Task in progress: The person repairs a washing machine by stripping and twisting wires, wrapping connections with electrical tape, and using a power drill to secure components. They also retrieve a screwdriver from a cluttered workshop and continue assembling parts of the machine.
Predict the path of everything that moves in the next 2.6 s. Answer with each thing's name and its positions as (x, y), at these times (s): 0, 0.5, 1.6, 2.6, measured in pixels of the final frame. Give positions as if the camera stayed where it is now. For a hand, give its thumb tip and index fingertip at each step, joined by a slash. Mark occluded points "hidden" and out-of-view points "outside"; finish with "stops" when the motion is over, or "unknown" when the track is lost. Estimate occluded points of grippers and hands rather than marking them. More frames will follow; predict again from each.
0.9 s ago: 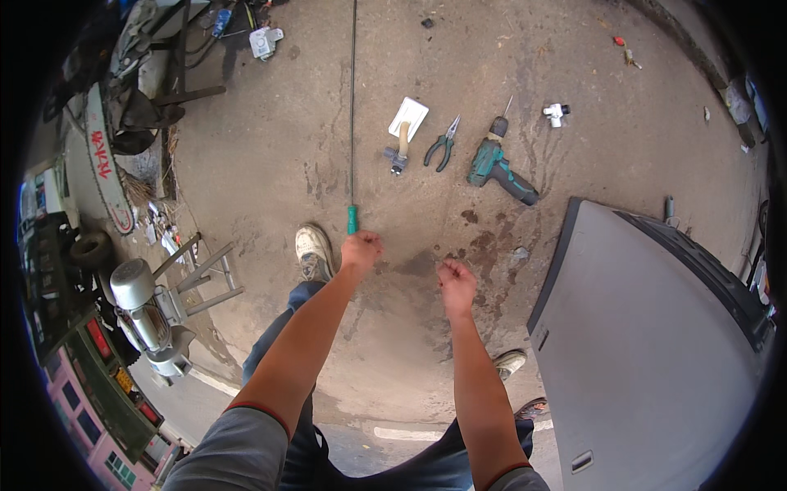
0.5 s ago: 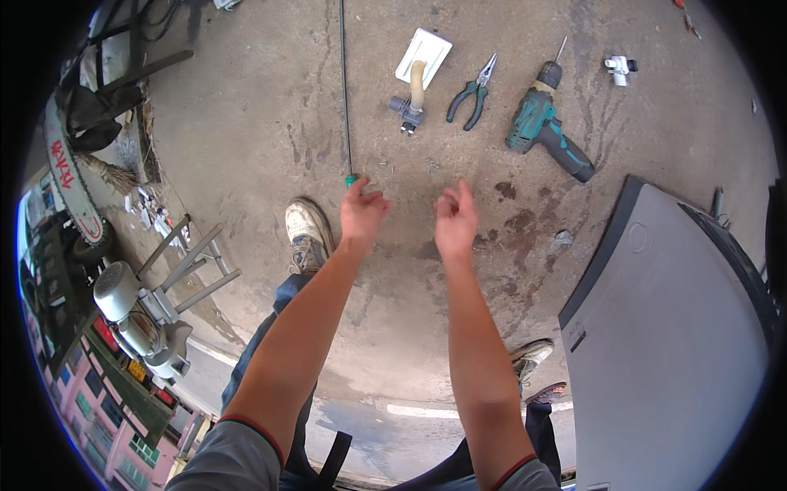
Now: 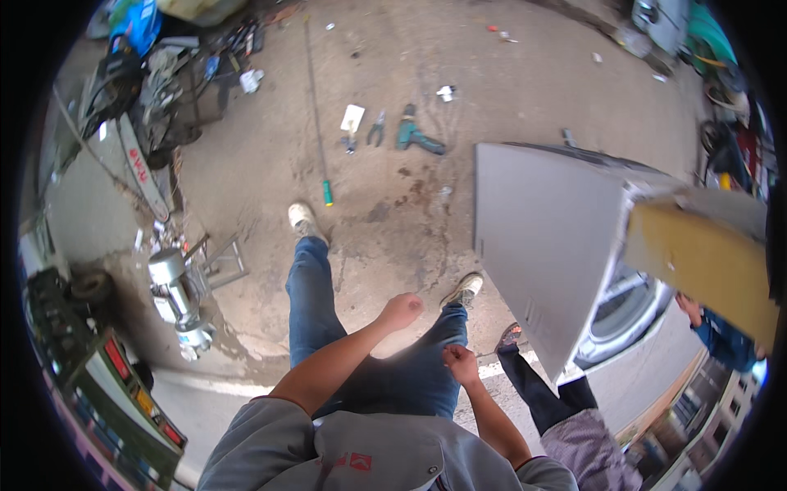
left hand: (418, 307)/(416, 303) (542, 365)/(541, 356) (616, 317)/(617, 314) (625, 322)/(627, 317)
right hand: (444, 351)/(443, 350) (575, 369)/(569, 368) (543, 400)/(538, 398) (545, 407)/(540, 405)

